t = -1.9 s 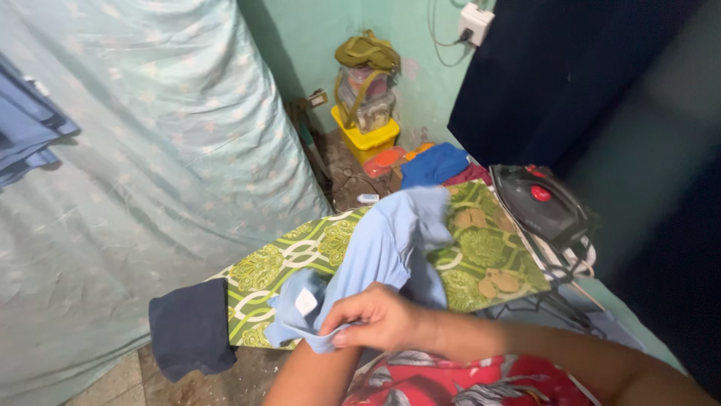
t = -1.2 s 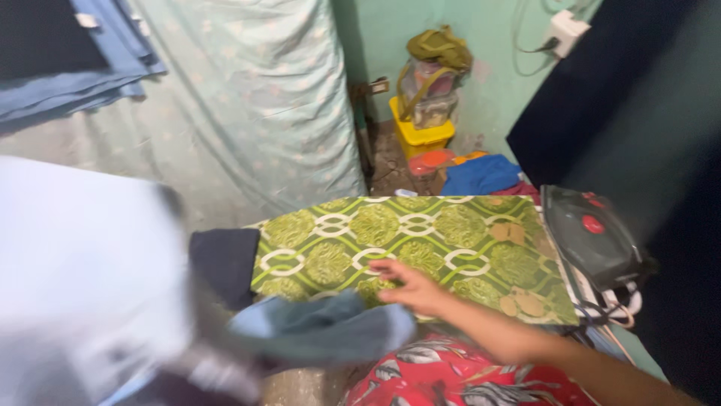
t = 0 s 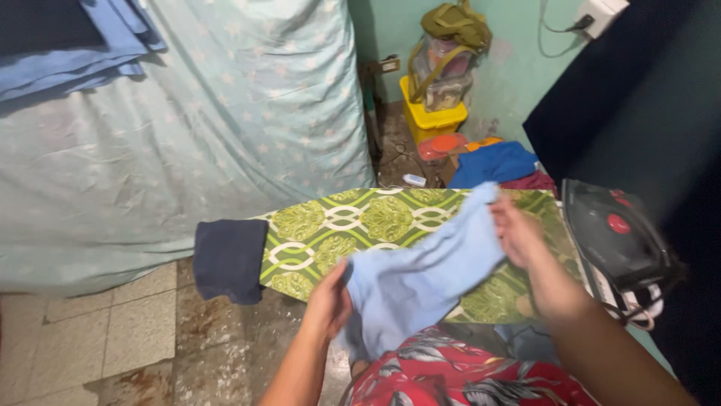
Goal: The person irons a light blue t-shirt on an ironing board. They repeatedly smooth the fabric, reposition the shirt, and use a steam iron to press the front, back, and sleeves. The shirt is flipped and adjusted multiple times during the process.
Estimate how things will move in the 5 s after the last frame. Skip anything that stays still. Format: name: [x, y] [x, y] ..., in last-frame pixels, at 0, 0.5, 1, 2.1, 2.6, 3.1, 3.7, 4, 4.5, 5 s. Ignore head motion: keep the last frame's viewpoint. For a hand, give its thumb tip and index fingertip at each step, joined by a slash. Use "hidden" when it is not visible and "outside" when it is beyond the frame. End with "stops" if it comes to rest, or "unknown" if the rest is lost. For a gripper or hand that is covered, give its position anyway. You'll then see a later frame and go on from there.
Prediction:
light blue t-shirt: [417, 276] [385, 271] [386, 266] [392, 269] [397, 276] [405, 271] [409, 260] [392, 252] [384, 262] [382, 265]
left hand: [339, 261]/[358, 260] [342, 245]/[349, 238] [279, 237]/[281, 224] [348, 227]/[345, 223] [408, 210]/[408, 206] [429, 211]/[420, 202] [438, 195]/[439, 181] [366, 216]/[355, 207] [350, 222]/[341, 221] [361, 218]/[372, 222]
right hand: [495, 208]/[489, 214] [421, 252]/[434, 235] [553, 240]/[540, 230] [446, 300]/[453, 302] [460, 256]/[472, 257] [471, 260]/[478, 256] [482, 263]/[491, 265] [471, 221]/[466, 212] [460, 227]/[455, 201] [458, 226]/[449, 200]

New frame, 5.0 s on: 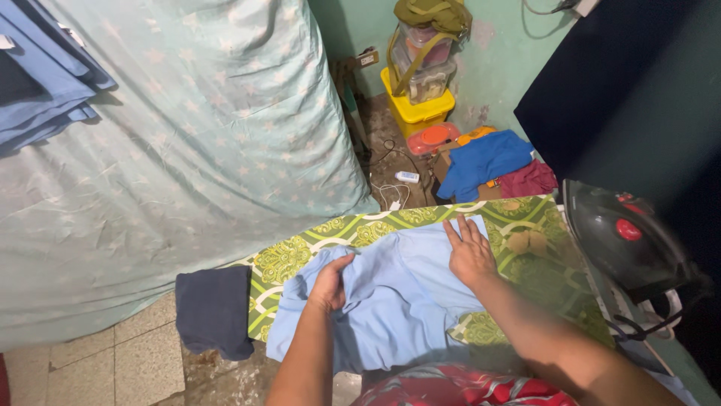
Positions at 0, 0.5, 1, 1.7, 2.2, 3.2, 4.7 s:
light blue t-shirt: [381, 302] [377, 298] [391, 308] [397, 301] [393, 297] [398, 293] [373, 289]
left hand: [352, 255]/[365, 257] [337, 254]/[337, 245] [402, 256]/[408, 241] [406, 237]/[407, 232] [420, 274]/[422, 246] [408, 222]/[409, 216] [448, 357]/[446, 352]
right hand: [458, 249]/[446, 221] [458, 248]/[448, 220] [442, 246]/[455, 218] [460, 228]/[457, 217] [466, 217]/[465, 215] [429, 278]/[446, 236] [438, 262]/[452, 230]

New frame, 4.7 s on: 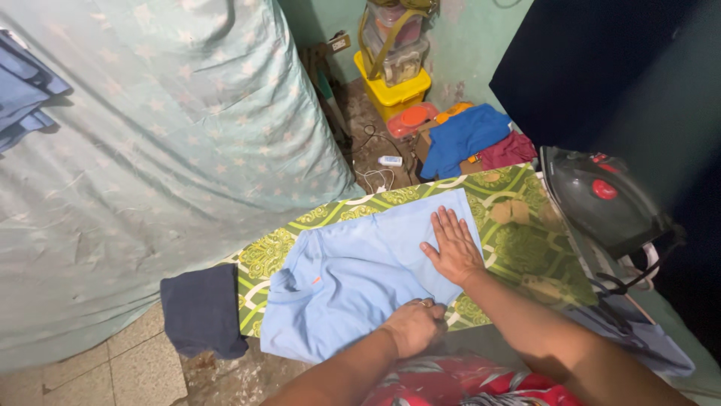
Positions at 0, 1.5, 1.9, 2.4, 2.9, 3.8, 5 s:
light blue t-shirt: [360, 276] [373, 284] [367, 288] [364, 289] [370, 286] [379, 282] [371, 282]
black steam iron with red dial: [603, 200] [450, 248] [429, 249] [410, 242] [478, 309] [473, 274] [452, 241]
left hand: [437, 337]/[436, 332] [354, 231]/[355, 225] [352, 226]/[352, 222] [361, 224]/[354, 224] [357, 223]/[352, 220] [366, 221]/[366, 216] [372, 220]/[365, 216]
right hand: [423, 245]/[435, 212] [445, 233]/[467, 227] [425, 232]/[443, 222] [403, 223]/[426, 204] [481, 302]/[485, 277] [468, 254]/[486, 245] [447, 213]/[461, 218]

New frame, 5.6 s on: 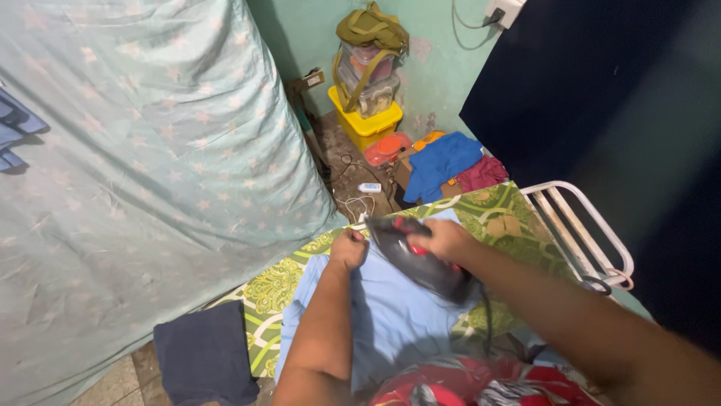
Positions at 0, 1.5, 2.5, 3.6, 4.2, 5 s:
light blue t-shirt: [375, 307] [380, 304] [376, 305] [388, 294] [402, 303] [415, 306]
black steam iron with red dial: [420, 257] [467, 233] [420, 258] [497, 283] [598, 221] [631, 231]
left hand: [365, 242]/[358, 240] [374, 245]/[362, 244] [365, 241]/[358, 237] [382, 239]/[375, 228] [417, 245]/[411, 239] [317, 303]/[310, 286]
right hand: [410, 242]/[425, 238] [462, 205]/[478, 218] [410, 240]/[425, 241] [495, 266]/[508, 259] [603, 199]/[620, 195] [497, 213]/[502, 205]

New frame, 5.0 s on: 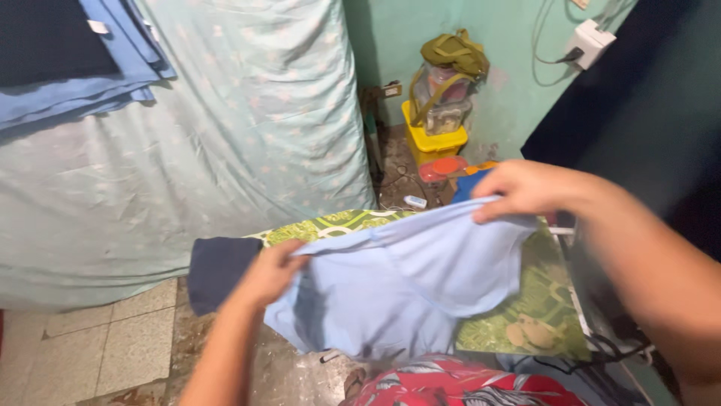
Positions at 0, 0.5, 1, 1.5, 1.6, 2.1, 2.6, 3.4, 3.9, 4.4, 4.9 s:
light blue t-shirt: [389, 282] [343, 243] [400, 299] [405, 298] [405, 299] [394, 304] [387, 305] [375, 302] [372, 300] [372, 298] [371, 294]
black steam iron with red dial: [603, 276] [603, 276] [603, 276] [608, 278] [608, 274] [422, 263] [402, 243] [388, 255] [378, 251] [390, 249] [391, 235]
left hand: [310, 256]/[310, 244] [422, 310]/[432, 279] [408, 270]/[412, 269] [391, 243]/[383, 248] [384, 242]/[380, 245] [374, 239]/[372, 241] [371, 239]/[368, 245] [353, 260]/[347, 257] stops
right hand: [480, 221]/[489, 218] [433, 109]/[429, 76] [453, 324]/[446, 302] [608, 251]/[636, 270] [608, 252]/[626, 274] [428, 256]/[445, 251] [410, 230]/[424, 234] [405, 258]/[419, 249] [398, 256]/[410, 244] [406, 247]/[422, 232] [405, 213]/[420, 222]

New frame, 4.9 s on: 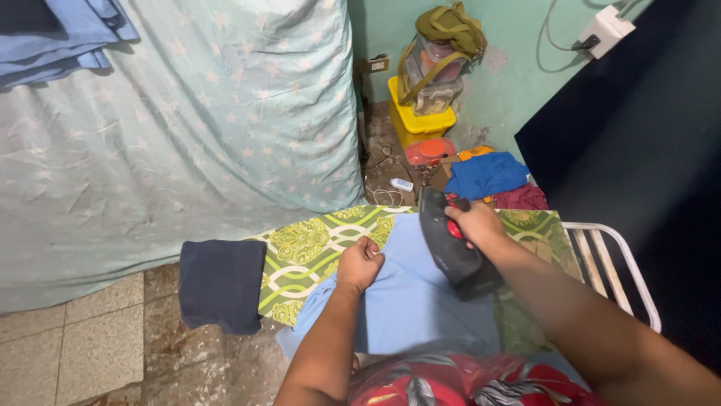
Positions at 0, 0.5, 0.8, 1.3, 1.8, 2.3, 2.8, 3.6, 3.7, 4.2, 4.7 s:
light blue t-shirt: [403, 297] [410, 294] [409, 295] [401, 300] [403, 304] [416, 299] [433, 295] [468, 339] [441, 326] [445, 287] [398, 278]
black steam iron with red dial: [455, 242] [492, 249] [491, 243] [467, 258] [423, 250] [496, 241] [594, 278] outside stops
left hand: [381, 257]/[373, 253] [381, 253]/[378, 255] [381, 254]/[378, 256] [381, 258]/[377, 252] [381, 258]/[377, 253] [382, 261]/[378, 256] [416, 265]/[385, 257] [466, 320]/[472, 325] [437, 317]/[454, 318] [256, 278]/[264, 277] [339, 234]/[328, 236]
right hand: [444, 209]/[457, 218] [489, 216]/[499, 238] [491, 206]/[501, 234] [464, 228]/[473, 239] [417, 231]/[430, 230] [486, 213]/[499, 222] [574, 235]/[595, 238] [517, 361]/[499, 339] [476, 373]/[469, 356] [527, 194]/[517, 178] [502, 324]/[508, 329]

